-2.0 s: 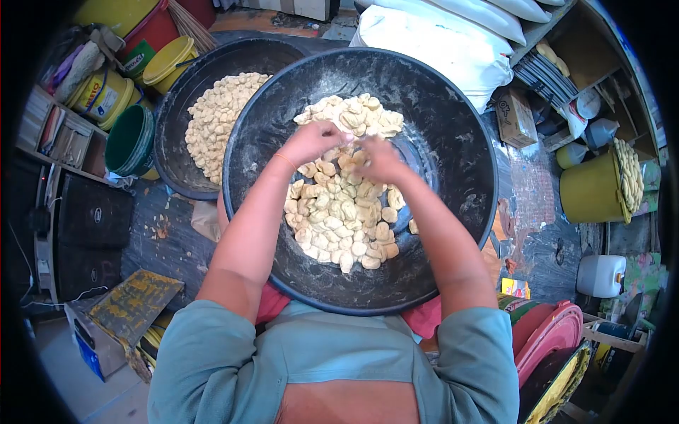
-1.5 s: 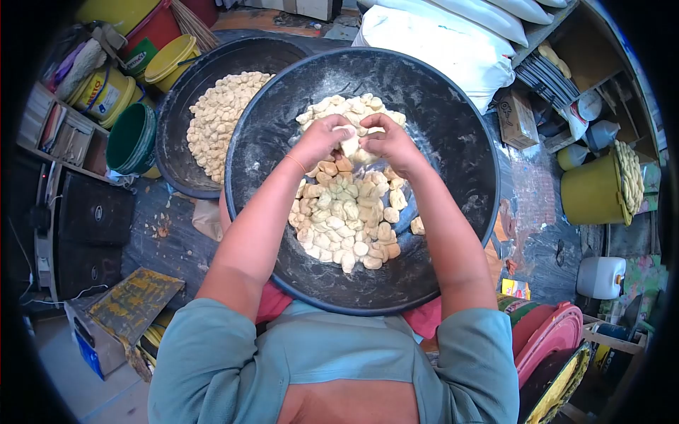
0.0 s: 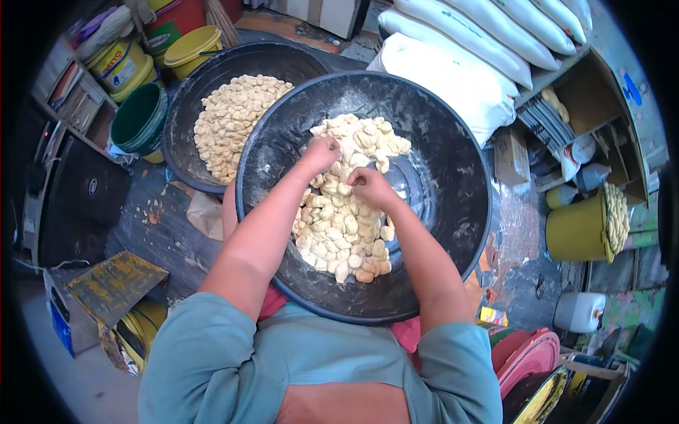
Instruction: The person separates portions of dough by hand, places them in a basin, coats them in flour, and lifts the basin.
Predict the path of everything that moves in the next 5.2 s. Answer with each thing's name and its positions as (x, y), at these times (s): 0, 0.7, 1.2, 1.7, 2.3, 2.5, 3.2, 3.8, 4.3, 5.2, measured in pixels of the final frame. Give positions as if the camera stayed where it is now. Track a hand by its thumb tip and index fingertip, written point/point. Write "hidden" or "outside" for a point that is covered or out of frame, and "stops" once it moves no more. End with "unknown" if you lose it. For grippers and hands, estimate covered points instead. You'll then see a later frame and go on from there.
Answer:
pale dough pieces: (339, 175) (341, 159) (370, 176) (384, 160) (369, 162) (365, 183) (374, 159) (371, 154) (349, 145) (351, 159)
left hand: (340, 153)/(337, 144) (337, 142)/(337, 145) (374, 180)/(369, 171) (374, 158)/(379, 146) (357, 162)/(365, 152) (373, 170)/(372, 161) (361, 156)/(367, 156) (365, 150)/(372, 142) (346, 134)/(354, 132) (331, 111)/(346, 118)
right hand: (352, 189)/(349, 183) (348, 177)/(351, 155) (375, 172)/(376, 158) (398, 149)/(390, 144) (377, 198)/(382, 182) (370, 192)/(370, 174) (379, 167)/(387, 154) (375, 149)/(377, 143) (426, 131)/(418, 131) (354, 163)/(354, 156)

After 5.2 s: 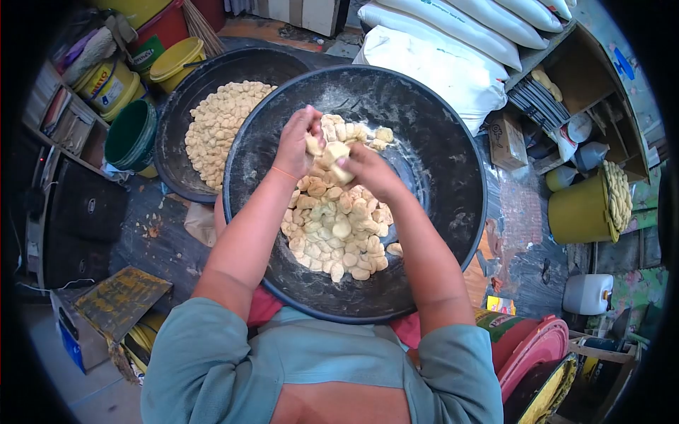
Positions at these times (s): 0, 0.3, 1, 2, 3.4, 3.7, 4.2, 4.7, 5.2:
pale dough pieces: (333, 157) (345, 138) (363, 154) (353, 201) (365, 156) (364, 155) (356, 149) (347, 149) (328, 191)
left hand: (308, 111)/(324, 116) (352, 137)/(354, 136) (354, 144)/(349, 160) (343, 224)/(356, 210) (361, 152)/(361, 153) (366, 154)/(365, 152) (352, 141)/(349, 139) (335, 129)/(332, 132) (330, 174)/(318, 149)
right hand: (336, 161)/(337, 153) (354, 151)/(359, 135) (371, 135)/(374, 139) (369, 143)/(370, 137) (354, 169)/(360, 144) (362, 159)/(364, 147) (368, 149)/(379, 137) (368, 141)/(367, 142) (337, 212)/(329, 202)

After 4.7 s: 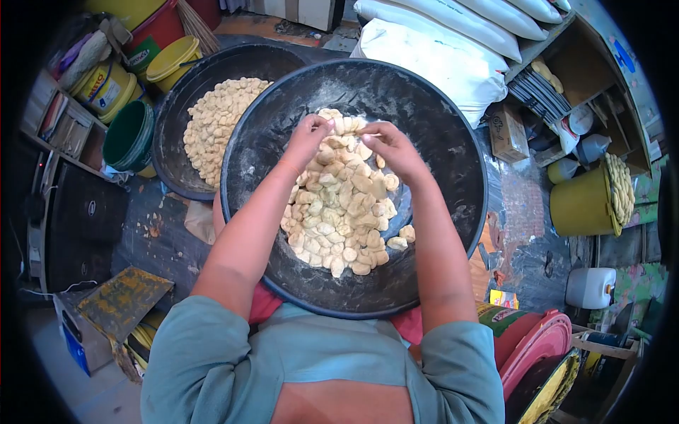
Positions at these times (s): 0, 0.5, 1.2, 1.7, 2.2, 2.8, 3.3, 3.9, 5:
pale dough pieces: (344, 143) (326, 186) (343, 170) (351, 159) (355, 142) (353, 129) (344, 150) (325, 198) (330, 215)
left hand: (332, 123)/(329, 126) (328, 169)/(316, 144) (347, 144)/(345, 142) (357, 166)/(359, 155) (348, 143)/(356, 135) (341, 125)/(349, 127) (345, 123)/(356, 134) (330, 126)/(329, 120) (312, 158)/(305, 168)
right hand: (365, 134)/(364, 135) (335, 207)/(327, 197) (348, 160)/(348, 138) (368, 135)/(369, 128) (383, 124)/(387, 126) (398, 114)/(396, 112) (340, 159)/(344, 129) (327, 181)/(341, 159) (344, 184)/(347, 164)

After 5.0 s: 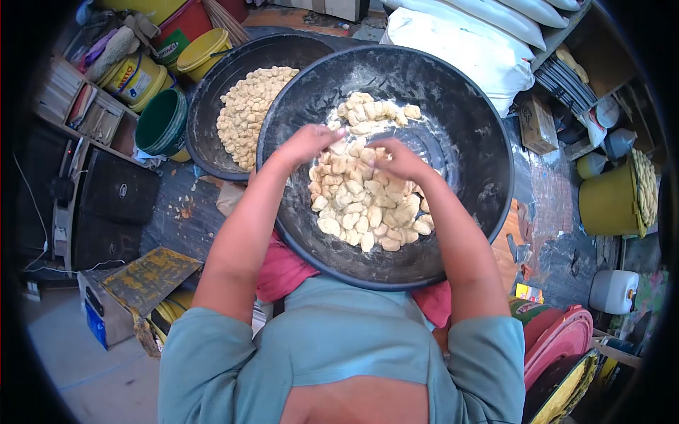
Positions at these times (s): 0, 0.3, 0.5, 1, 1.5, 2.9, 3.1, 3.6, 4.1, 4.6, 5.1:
pale dough pieces: (361, 191) (357, 202) (379, 214) (357, 221) (353, 230) (368, 219) (368, 212) (257, 44) (246, 109) stops
left hand: (344, 134)/(337, 145) (339, 143)/(327, 144) (361, 194)/(344, 173) (353, 191)/(340, 187) (357, 189)/(352, 194) (334, 250)/(347, 201) (337, 218)/(343, 191) (232, 18)/(241, 11) (224, 17)/(228, 14) (219, 63)/(218, 53) (218, 65)/(222, 60)
right hand: (374, 162)/(377, 144) (340, 204)/(344, 176) (401, 173)/(400, 174) (357, 197)/(353, 205) (360, 207)/(359, 212) (360, 252)/(364, 208) (350, 225)/(345, 194) (237, 14)/(234, 21) (228, 22)/(218, 26) (297, 67)/(306, 65) (306, 198)/(307, 185)

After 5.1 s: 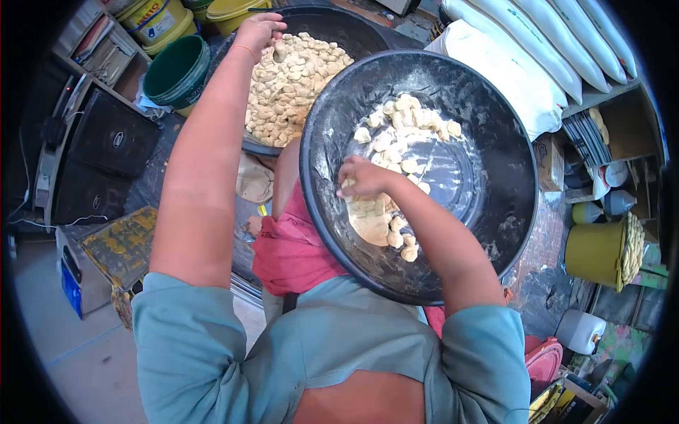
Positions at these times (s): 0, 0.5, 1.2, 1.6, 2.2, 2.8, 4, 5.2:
left hand: (277, 22)/(281, 17) (389, 113)/(389, 105) (382, 233)/(376, 206) (363, 239)/(383, 219) (384, 219)/(388, 212) (379, 227)/(369, 207) (372, 225)/(377, 218) (407, 222)/(405, 213)
right hand: (341, 194)/(341, 179) (381, 168)/(399, 144) (384, 247)/(383, 211) (400, 266)/(404, 222) (433, 249)/(426, 226) (392, 260)/(389, 245) (406, 253)/(393, 227) (433, 247)/(433, 223)

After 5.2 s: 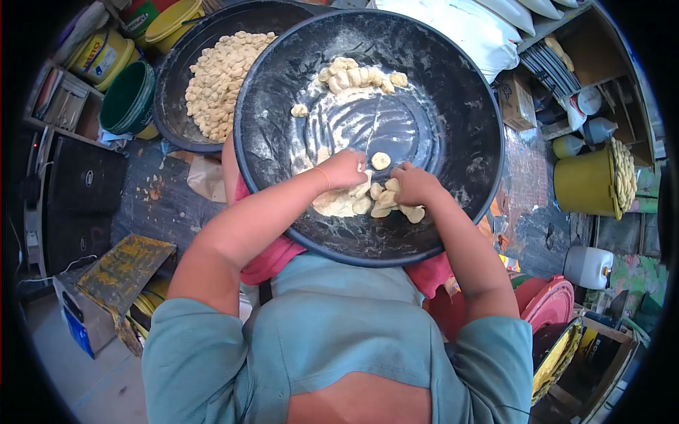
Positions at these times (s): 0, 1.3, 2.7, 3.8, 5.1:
left hand: (362, 179)/(358, 171) outside (217, 53)/(200, 53) (307, 74)/(304, 70) (333, 134)/(326, 130)
right hand: (398, 200)/(393, 176) outside (311, 77)/(306, 65) (379, 105)/(382, 94) (363, 154)/(355, 144)

